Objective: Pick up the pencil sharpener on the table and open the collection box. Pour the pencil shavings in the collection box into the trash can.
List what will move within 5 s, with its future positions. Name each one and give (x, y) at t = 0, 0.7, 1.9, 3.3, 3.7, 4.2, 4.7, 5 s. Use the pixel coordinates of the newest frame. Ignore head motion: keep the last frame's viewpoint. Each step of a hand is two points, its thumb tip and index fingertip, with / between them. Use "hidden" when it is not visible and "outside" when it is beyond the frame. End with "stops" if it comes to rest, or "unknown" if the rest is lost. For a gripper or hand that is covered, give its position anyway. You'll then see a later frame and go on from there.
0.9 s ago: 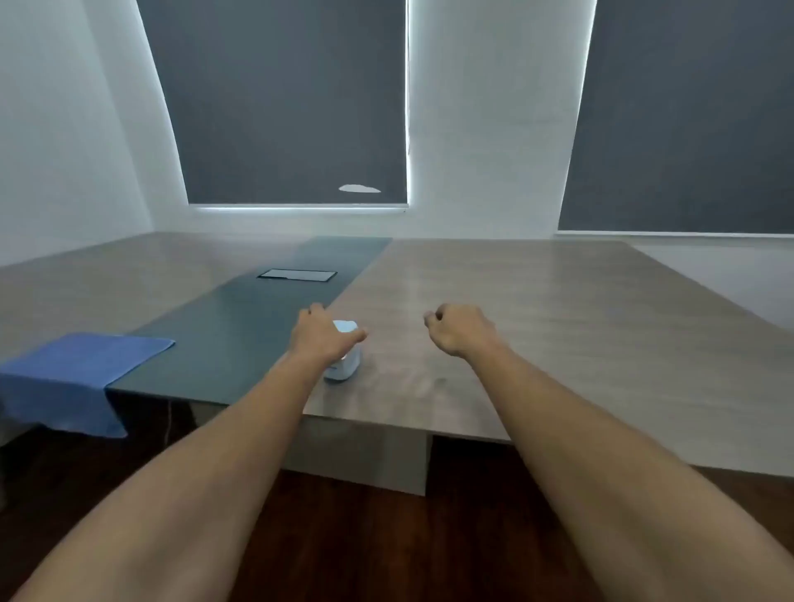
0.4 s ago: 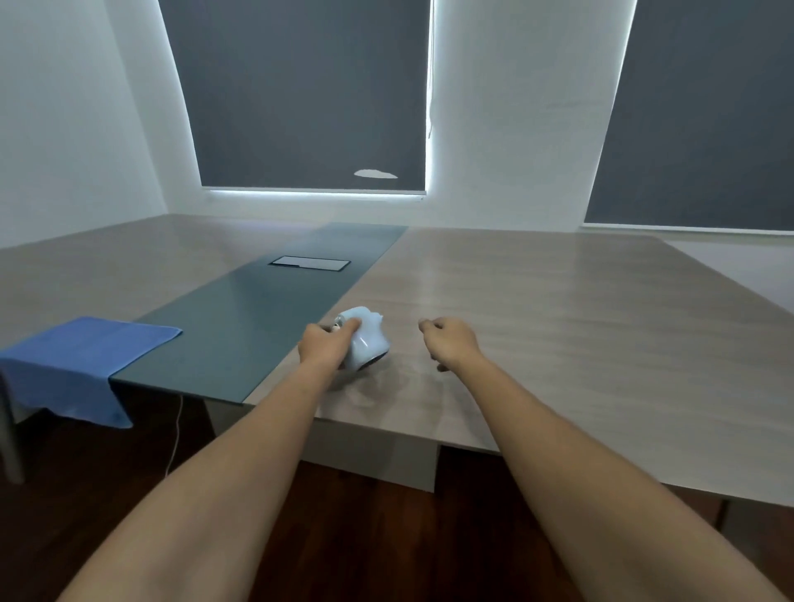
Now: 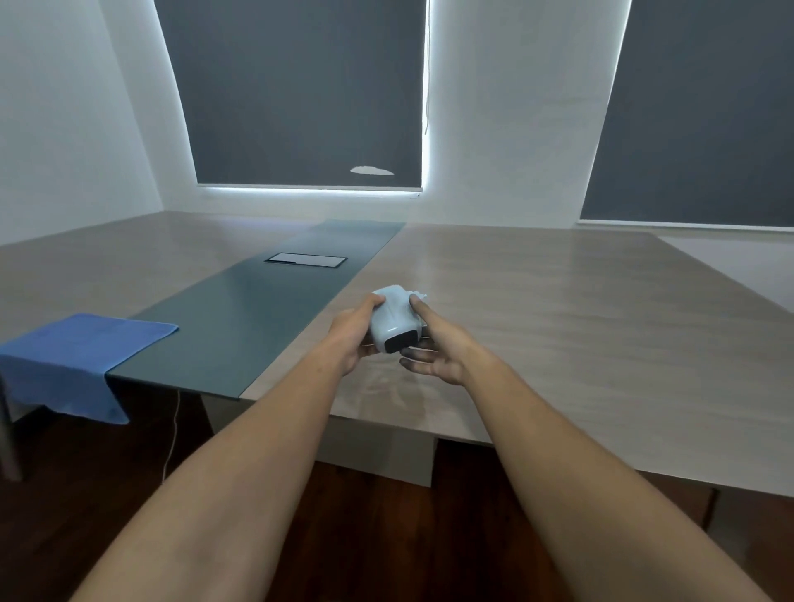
light blue pencil sharpener: (395, 319) (439, 320) (466, 355) stops
translucent shavings collection box: hidden (489, 331) outside outside outside outside outside outside
left hand: (385, 299)/(388, 306) (437, 311)/(417, 301) outside outside outside outside outside (786, 543)/(757, 524)
right hand: (406, 300)/(401, 330) (501, 321)/(503, 330) outside outside outside outside outside outside

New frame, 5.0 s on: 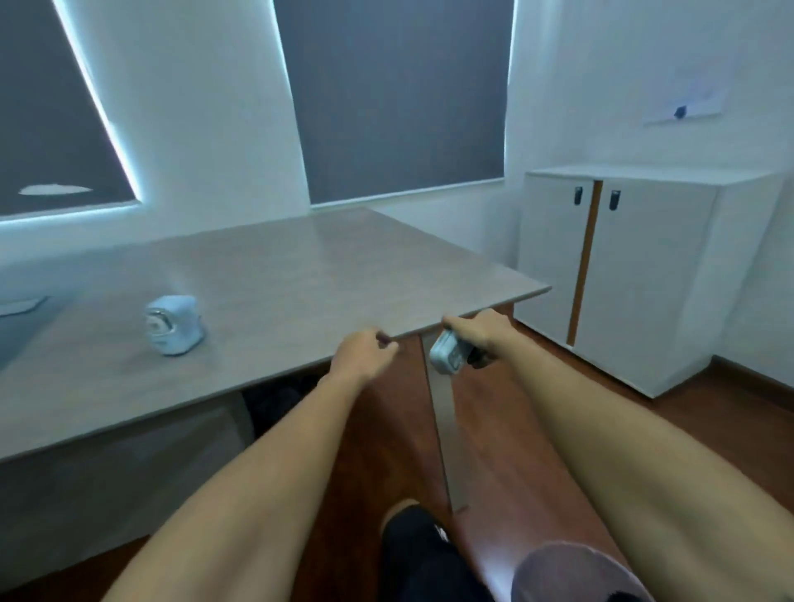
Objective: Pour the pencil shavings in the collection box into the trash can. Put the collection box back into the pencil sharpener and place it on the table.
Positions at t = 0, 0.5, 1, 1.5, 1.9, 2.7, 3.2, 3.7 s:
light blue pencil sharpener: (175, 325) (175, 325) (156, 320) (154, 314) (151, 308) (121, 306) (31, 356) (34, 365)
translucent shavings collection box: (450, 351) (254, 300) (220, 306) (200, 293) (196, 303) hidden hidden hidden
left hand: (396, 345)/(391, 345) (161, 298)/(145, 300) (174, 316)/(134, 317) (137, 299)/(145, 317) (135, 293)/(142, 305) (113, 296)/(91, 304) (47, 346)/outside (58, 355)/outside
right hand: (441, 321)/(462, 344) (242, 272)/(265, 291) (218, 286)/(228, 298) (206, 274)/(211, 291) (194, 283)/(207, 301) (133, 292)/(142, 311) (106, 316)/(119, 330) (162, 307)/(172, 318)

